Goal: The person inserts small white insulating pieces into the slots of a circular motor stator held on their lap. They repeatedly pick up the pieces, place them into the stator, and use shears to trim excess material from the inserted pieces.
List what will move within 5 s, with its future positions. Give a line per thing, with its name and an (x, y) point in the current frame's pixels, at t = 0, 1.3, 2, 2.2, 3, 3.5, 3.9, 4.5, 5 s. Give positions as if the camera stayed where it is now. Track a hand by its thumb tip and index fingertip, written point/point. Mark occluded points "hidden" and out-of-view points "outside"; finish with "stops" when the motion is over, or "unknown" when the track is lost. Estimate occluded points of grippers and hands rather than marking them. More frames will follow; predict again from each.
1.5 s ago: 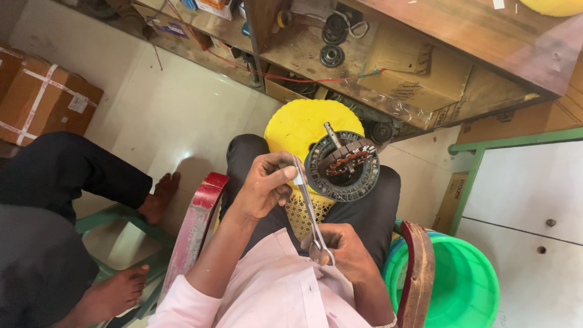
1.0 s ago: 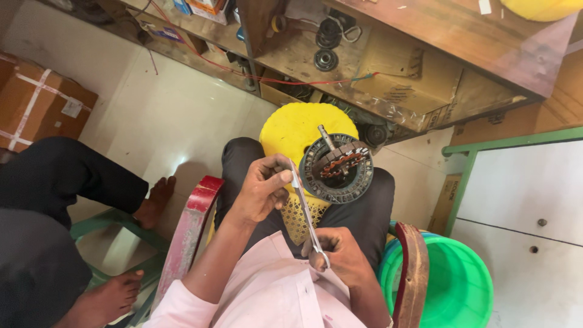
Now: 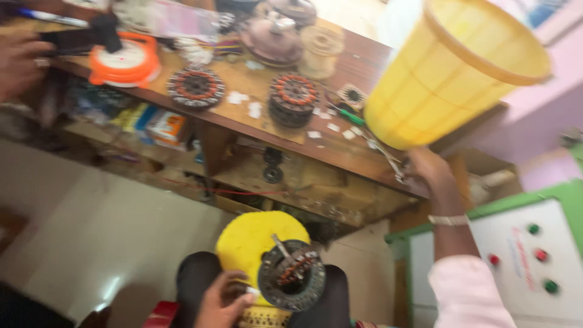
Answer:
metal scissors: (389, 159) (397, 176) stops
small white insulating piece: (251, 292) (288, 290) (288, 319) (284, 322) (298, 259) (300, 261) (297, 263) hidden hidden
left hand: (251, 297)/(246, 280) (283, 292)/(278, 292) (290, 327)/(278, 326) (281, 319)/(273, 324) (284, 271)/(286, 255) (288, 273)/(289, 254) (288, 278)/(290, 256) (298, 257)/(294, 248) (294, 254)/(289, 245)
right hand: (403, 174)/(406, 162) (290, 288)/(294, 283) outside/(294, 320) outside/(289, 322) (299, 261)/(302, 261) (300, 264)/(303, 264) (296, 264)/(300, 261) (350, 293)/(347, 292) (346, 290)/(343, 289)

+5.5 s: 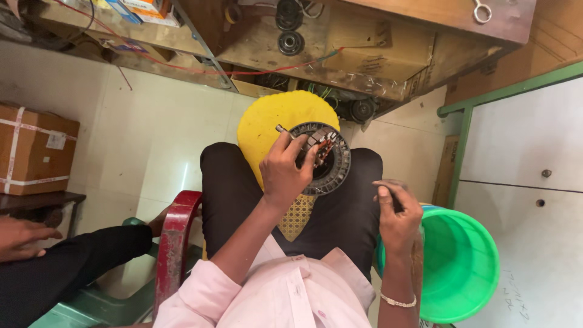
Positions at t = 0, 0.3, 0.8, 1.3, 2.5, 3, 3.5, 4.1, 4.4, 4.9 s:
copper-wound stator with steel shaft: (315, 148) (311, 153) (310, 158) (305, 161) (305, 158) (310, 158) (313, 170) (316, 171) (317, 166) (311, 159)
left hand: (315, 149)/(306, 138) (309, 170)/(292, 136) (307, 176)/(303, 153) (301, 176)/(296, 150) (298, 173)/(283, 147) (315, 165)/(307, 151) (317, 181)/(311, 163) (321, 188)/(311, 160) (316, 179)/(311, 160) (312, 172)/(305, 155)
right hand: (380, 187)/(378, 184) (379, 190)/(377, 186) (363, 154)/(359, 152) (325, 109)/(319, 116) (324, 106)/(319, 113) (328, 108)/(322, 115) (335, 121)/(326, 129) (341, 123)/(329, 132) (344, 123)/(336, 128) (343, 111)/(335, 117)

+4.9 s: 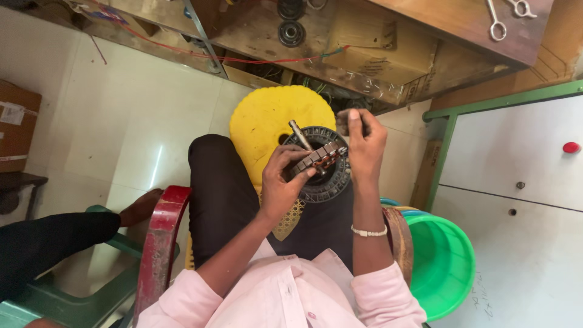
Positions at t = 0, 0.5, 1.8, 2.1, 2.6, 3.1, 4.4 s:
metal scissors: (499, 13) (499, 13) (499, 13) outside outside (522, 23) (318, 199)
small white insulating piece: hidden hidden outside outside outside hidden (320, 166)
left hand: (313, 172)/(308, 154) (309, 177)/(298, 148) (331, 129)/(321, 97) outside outside outside (307, 148)/(313, 147)
right hand: (352, 112)/(342, 117) (343, 99)/(328, 112) (544, 39)/(532, 47) (516, 14)/(536, 8) (507, 51)/(550, 25) (518, 64)/(544, 35) (319, 260)/(299, 230)

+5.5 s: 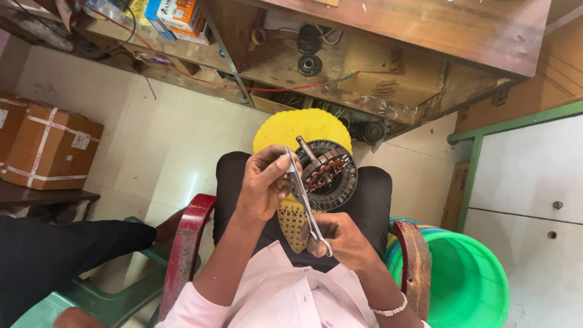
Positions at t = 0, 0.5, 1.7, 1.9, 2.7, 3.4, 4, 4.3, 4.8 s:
metal scissors: (305, 200) (298, 201) (358, 191) (346, 183) (316, 185) (287, 212) (283, 210) (278, 211) (273, 213)
small white insulating piece: (291, 168) (282, 169) (313, 218) (313, 219) (297, 205) (282, 192) (275, 189) (271, 190) (268, 193)
left hand: (284, 158)/(290, 157) (275, 161)/(281, 160) (313, 223)/(311, 208) (310, 221)/(309, 211) (301, 218)/(306, 215) (279, 189)/(288, 183) (274, 187)/(281, 182) (269, 187)/(277, 184) (267, 190)/(273, 187)
right hand: (314, 253)/(305, 240) (306, 252)/(300, 240) (321, 224)/(326, 213) (320, 224)/(323, 212) (305, 221)/(309, 209) (312, 263)/(282, 248) (305, 259)/(282, 243) (303, 260)/(282, 243) (299, 265)/(282, 246)

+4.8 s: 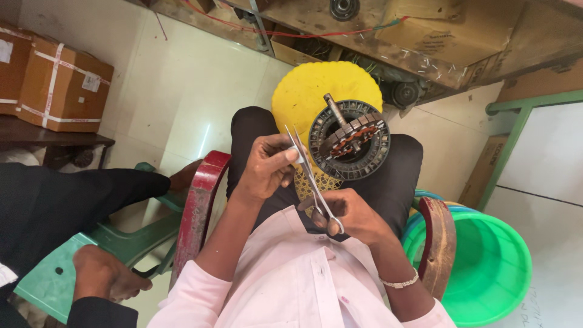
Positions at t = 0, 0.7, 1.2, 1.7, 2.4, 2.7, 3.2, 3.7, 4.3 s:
metal scissors: (312, 179) (308, 178) (373, 153) outside outside stops
small white insulating piece: (297, 155) (295, 155) (281, 143) (285, 161) (357, 185) (343, 187) (332, 183) (326, 172) (340, 181)
left hand: (294, 152)/(301, 149) (287, 150)/(292, 143) (275, 139)/(277, 135) (281, 163)/(285, 154) (351, 188)/(351, 179) (336, 185)/(336, 178) (324, 184)/(322, 178) (320, 176)/(315, 174) (335, 193)/(333, 174)
right hand: (324, 232)/(304, 211) (319, 227)/(313, 217) (352, 195)/(349, 179) outside (363, 198)/(366, 186) (348, 188)/(351, 183) (341, 180)/(343, 173) (333, 178)/(335, 166) (344, 176)/(350, 178)

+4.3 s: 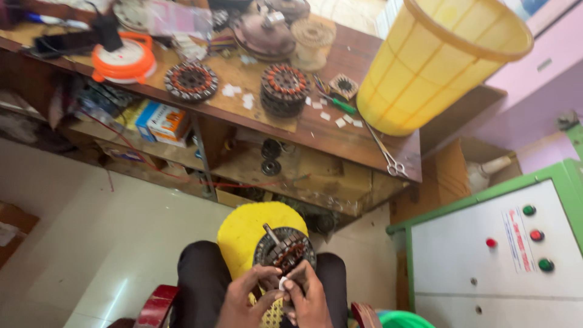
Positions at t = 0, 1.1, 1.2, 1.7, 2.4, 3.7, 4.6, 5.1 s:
copper-wound stator with steel shaft: (288, 254) (292, 246) (293, 242) (289, 247) (286, 250) (296, 249) (288, 246) (291, 246)
small white insulating piece: (283, 283) (304, 257) (301, 248) (296, 248) (295, 244) hidden hidden hidden
left hand: (280, 294)/(277, 278) (291, 257)/(287, 243) (293, 249)/(292, 232) (290, 257)/(289, 236) (289, 258)/(288, 236) (288, 247)/(286, 240) (293, 243)/(285, 234) (297, 242)/(288, 232)
right hand: (286, 279)/(290, 281) (306, 262)/(306, 262) (303, 251)/(303, 251) (299, 248)/(299, 247) (296, 245)/(300, 244) (324, 260)/(321, 262) (318, 255)/(312, 259) (349, 302)/(337, 304)

